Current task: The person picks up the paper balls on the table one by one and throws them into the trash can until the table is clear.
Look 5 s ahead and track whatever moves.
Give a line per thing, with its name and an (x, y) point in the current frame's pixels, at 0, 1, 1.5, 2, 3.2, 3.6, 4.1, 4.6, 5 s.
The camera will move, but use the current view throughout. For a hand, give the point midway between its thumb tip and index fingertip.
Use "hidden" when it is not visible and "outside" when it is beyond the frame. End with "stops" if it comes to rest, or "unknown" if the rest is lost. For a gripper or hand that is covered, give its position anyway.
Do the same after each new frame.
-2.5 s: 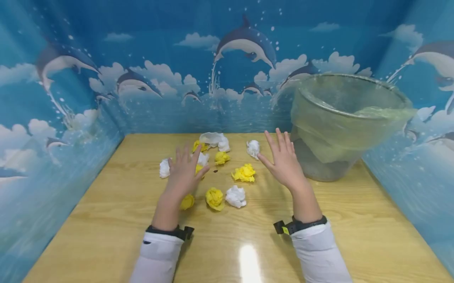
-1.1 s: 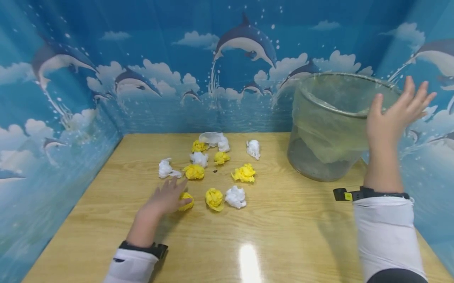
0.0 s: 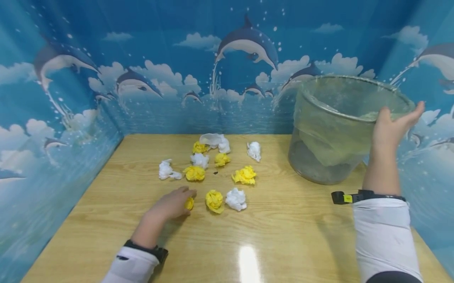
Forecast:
small yellow paper ball: (189, 203) (190, 202) (194, 185) (213, 158) (278, 103) (300, 88) (311, 85) (317, 87) (326, 95)
left hand: (191, 203) (190, 206) (195, 187) (216, 157) (282, 102) (306, 86) (317, 83) (324, 86) (331, 94)
right hand: (407, 103) (404, 114) (404, 115) (405, 115) (405, 114) (404, 115) (400, 115) stops

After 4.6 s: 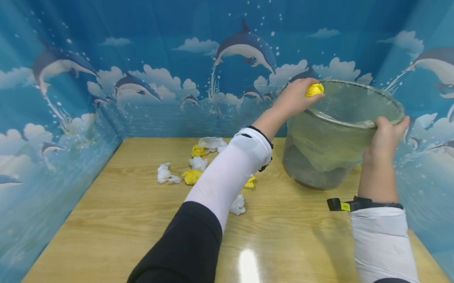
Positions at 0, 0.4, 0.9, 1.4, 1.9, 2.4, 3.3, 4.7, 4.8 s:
small yellow paper ball: (315, 90) (323, 98) (331, 103) (331, 104) (312, 169) stops
left hand: (321, 89) (329, 98) (337, 104) (337, 104) (337, 104) (331, 101) (270, 105) (230, 169) (232, 175)

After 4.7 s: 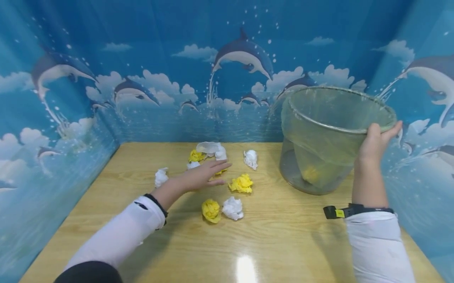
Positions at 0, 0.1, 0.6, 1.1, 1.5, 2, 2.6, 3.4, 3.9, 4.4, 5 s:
yellow paper ball: (211, 211) (211, 211) (211, 211) (211, 211) (214, 211) (214, 208) (210, 200) (208, 199) (206, 198) (205, 197) (209, 191)
round white paper ball: (233, 208) (233, 208) (233, 208) (233, 208) (231, 206) (228, 203) (224, 193) stops
left hand: (228, 173) (230, 179) (232, 200) (229, 211) (229, 214) (226, 208) (221, 197) (212, 202) (209, 202) (208, 202) (212, 195)

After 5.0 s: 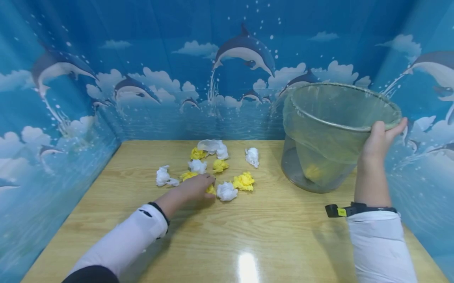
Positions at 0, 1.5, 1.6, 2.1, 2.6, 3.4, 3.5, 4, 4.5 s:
yellow paper ball: (211, 189) (244, 136) (250, 129) (270, 106) (300, 94) (322, 103) (322, 104) (327, 109) (303, 165)
left hand: (214, 194) (250, 139) (256, 132) (278, 106) (307, 90) (330, 102) (330, 103) (336, 105) (332, 105)

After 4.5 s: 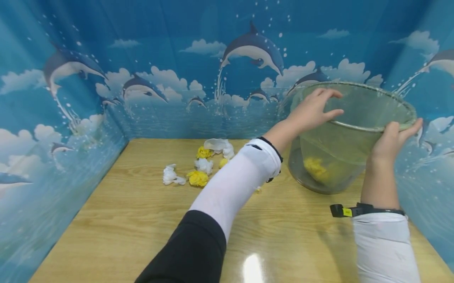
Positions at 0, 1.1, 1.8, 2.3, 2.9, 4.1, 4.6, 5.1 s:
crumpled white paper with a tail: (172, 175) (172, 175) (172, 175) (172, 175) (172, 175) (178, 180) stops
left hand: (343, 104) (273, 99) (211, 124) (187, 142) (177, 158) (181, 176) (185, 178) (185, 179)

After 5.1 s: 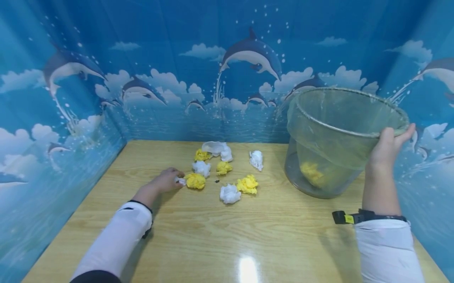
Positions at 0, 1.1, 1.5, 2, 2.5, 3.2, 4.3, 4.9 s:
crumpled white paper with a tail: (179, 181) (179, 180) (178, 178) (180, 168) (186, 156) (213, 138) (268, 109) (300, 97)
left hand: (182, 181) (180, 181) (179, 178) (180, 168) (188, 154) (215, 139) (272, 110) (306, 97)

